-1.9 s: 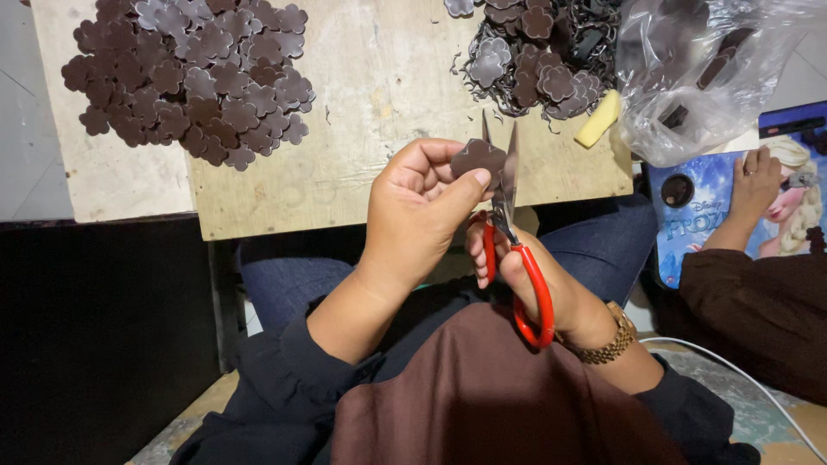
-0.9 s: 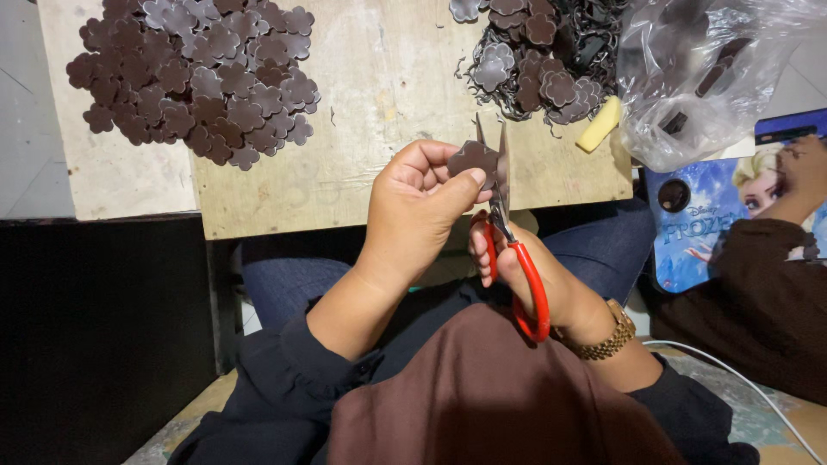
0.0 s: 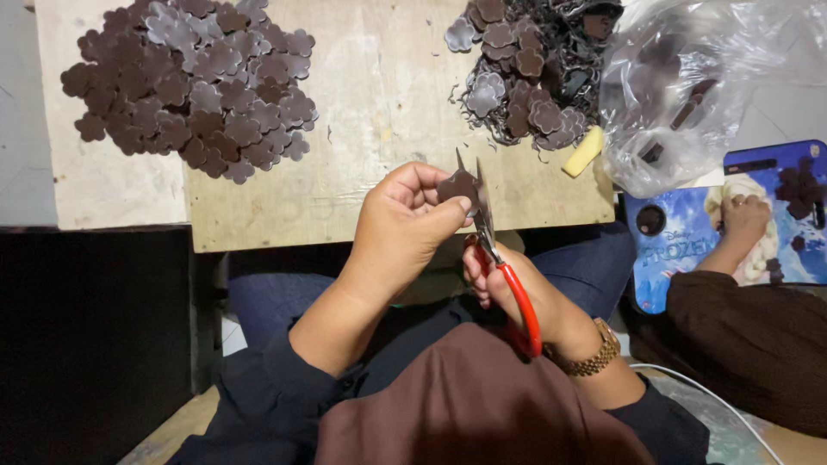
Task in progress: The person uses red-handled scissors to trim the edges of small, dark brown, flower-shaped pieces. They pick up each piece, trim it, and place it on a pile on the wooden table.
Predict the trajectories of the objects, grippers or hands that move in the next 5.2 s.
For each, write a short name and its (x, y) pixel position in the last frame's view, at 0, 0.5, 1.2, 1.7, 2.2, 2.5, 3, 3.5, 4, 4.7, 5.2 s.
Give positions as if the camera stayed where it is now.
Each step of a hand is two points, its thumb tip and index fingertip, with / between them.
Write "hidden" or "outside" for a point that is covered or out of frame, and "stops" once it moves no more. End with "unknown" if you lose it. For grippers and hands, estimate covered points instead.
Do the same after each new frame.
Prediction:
dark brown flower-shaped piece: (459, 190) (456, 190) (465, 197) (461, 198) (464, 201) (468, 205) (471, 210) (477, 209) (473, 204) (454, 195) (454, 201)
left hand: (463, 202)/(457, 187) (458, 203)/(453, 187) (465, 205)/(457, 197) (462, 202)/(453, 194) (464, 206)/(454, 201) (468, 211)/(458, 206) (469, 215)/(461, 214) (472, 209)/(468, 218) (469, 205)/(466, 208) (453, 200)/(448, 200) (453, 202)/(459, 200)
right hand: (495, 275)/(474, 279) (493, 276)/(469, 281) (505, 282)/(458, 257) (494, 279)/(462, 275) (495, 277)/(453, 261) (499, 286)/(451, 262) (504, 283)/(457, 256) (512, 281)/(456, 251) (491, 262)/(467, 272) (498, 261)/(474, 277) (490, 270)/(462, 279)

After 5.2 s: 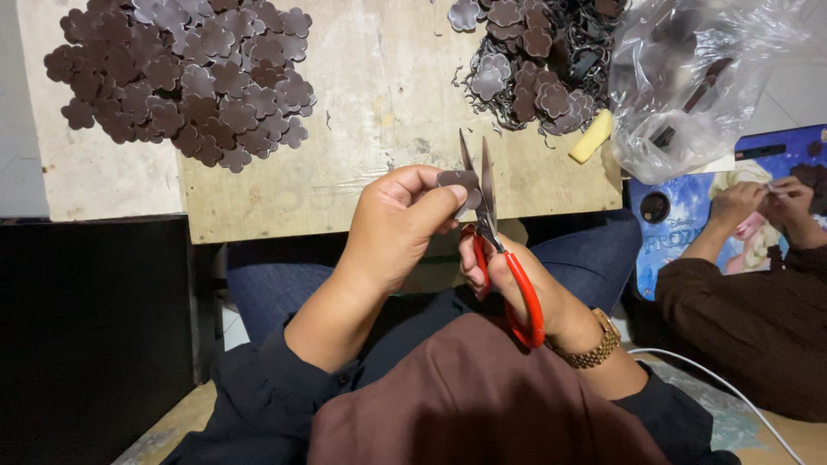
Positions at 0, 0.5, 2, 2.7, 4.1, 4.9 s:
left hand: (458, 190)/(463, 188) (458, 191)/(461, 193) (455, 205)/(440, 182) stops
right hand: (496, 260)/(466, 268) (494, 256)/(475, 270) (498, 279)/(461, 277) (496, 267)/(481, 286) (492, 280)/(471, 280) (491, 280)/(465, 275)

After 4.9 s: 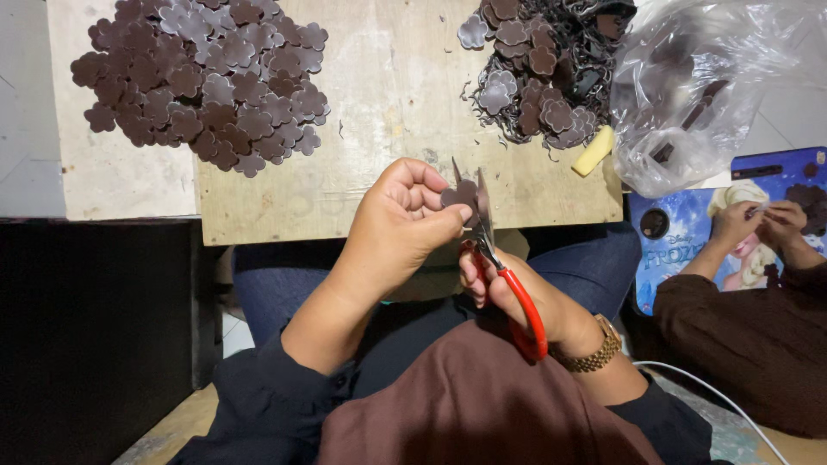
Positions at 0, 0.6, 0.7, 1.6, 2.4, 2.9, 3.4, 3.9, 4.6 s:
dark brown flower-shaped piece: (461, 201) (464, 205) (469, 210) (474, 213) stops
left hand: (461, 212)/(443, 188) (466, 212)/(446, 191) (468, 218)/(450, 198) (469, 217)/(465, 209) (480, 216)/(476, 212) stops
right hand: (496, 286)/(470, 282) (503, 285)/(471, 283) (512, 297)/(458, 264) (522, 294)/(462, 264) (521, 285)/(464, 263) (522, 288)/(463, 268) (528, 292)/(467, 266) (530, 298)/(466, 272) (522, 282)/(462, 258)

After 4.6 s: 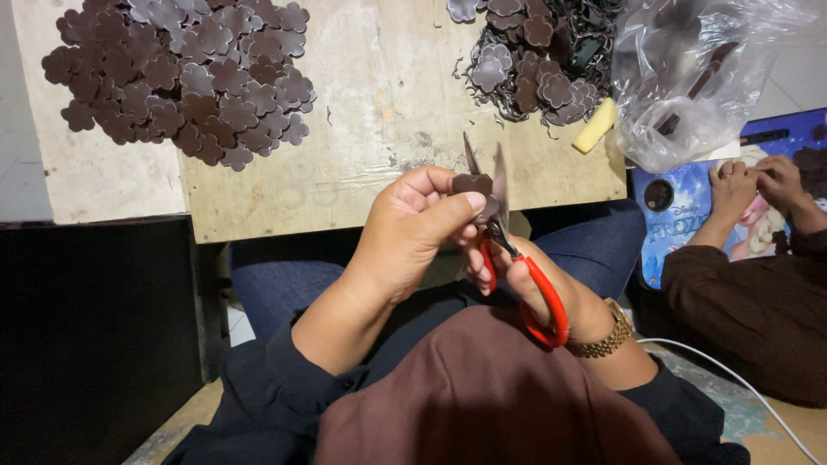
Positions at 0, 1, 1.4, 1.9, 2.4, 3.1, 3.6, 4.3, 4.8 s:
red-handled scissors: (499, 235) (502, 225) (498, 219) (562, 173) (559, 161) (548, 157) (541, 168) (489, 218) (489, 216)
dark brown flower-shaped piece: (474, 194) (484, 187) (483, 187) (486, 192) (481, 195) (478, 207) (479, 201) (452, 169) (456, 167)
left hand: (474, 198)/(472, 196) (483, 194)/(475, 197) (479, 193)/(473, 195) (467, 194)/(484, 186) (476, 203)/(478, 190) (477, 200)/(483, 185) (468, 194)/(478, 165) (453, 178)/(445, 171) (462, 174)/(450, 165)
right hand: (522, 268)/(461, 244) (520, 252)/(480, 262) (514, 243)/(486, 266) (515, 209)/(505, 197) (510, 196)/(500, 190) (497, 189)/(500, 188) (496, 194)/(502, 196) (492, 250)/(461, 250) (486, 251)/(467, 250)

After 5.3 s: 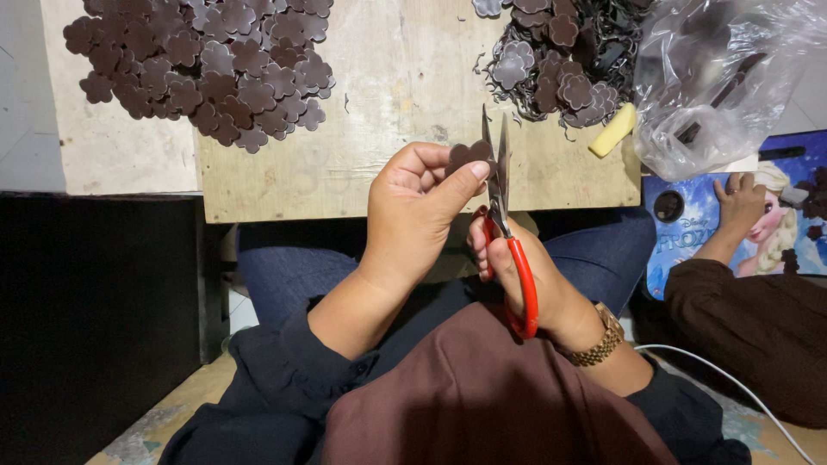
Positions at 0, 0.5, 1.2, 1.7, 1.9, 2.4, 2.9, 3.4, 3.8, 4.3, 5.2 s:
red-handled scissors: (499, 212) (497, 212) (495, 215) (497, 224) (495, 223) (494, 222) (495, 224) (493, 223) (496, 225) (502, 231) (505, 225)
dark brown flower-shaped piece: (470, 161) (460, 161) (457, 160) (454, 175) (453, 176) (455, 178) (454, 180) (454, 178) (460, 183) (475, 198) hidden
left hand: (477, 170)/(465, 161) (470, 169)/(459, 160) (463, 172)/(458, 158) (466, 183)/(447, 153) (467, 182)/(446, 154) (466, 184)/(444, 154) (463, 186)/(441, 150) (462, 183)/(438, 153) (469, 190)/(448, 160) (474, 199)/(467, 192) (489, 193)/(482, 200)
right hand: (493, 242)/(476, 251) (501, 242)/(483, 257) (499, 243)/(487, 263) (511, 260)/(481, 266) (507, 256)/(486, 269) (506, 253)/(491, 270) (513, 260)/(490, 272) (505, 250)/(491, 270) (509, 260)/(482, 265) (522, 265)/(462, 242) (519, 263)/(470, 260)

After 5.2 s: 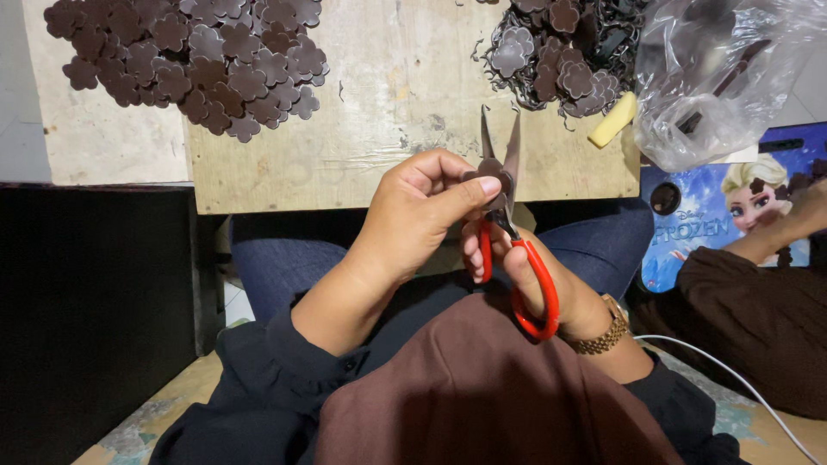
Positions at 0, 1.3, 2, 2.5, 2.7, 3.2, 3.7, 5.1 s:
red-handled scissors: (503, 217) (547, 170) (527, 168) (547, 182) (538, 184) (537, 128) (539, 117) (554, 121)
dark brown flower-shaped piece: hidden (487, 190) (489, 189) (247, 37) (247, 37) hidden hidden hidden
left hand: (486, 184)/(480, 191) (464, 177)/(496, 174) (480, 196)/(479, 188) (234, 48)/(211, 31) (357, 124)/(292, 68) (480, 171)/(428, 88) (518, 80)/(452, 6) (542, 93)/(552, 33)
right hand: (516, 255)/(467, 252) (501, 207)/(496, 196) (495, 199)/(490, 194) (520, 209)/(519, 213) (510, 209)/(512, 213) (512, 151)/(537, 146) (525, 136)/(549, 115) (532, 135)/(564, 110)

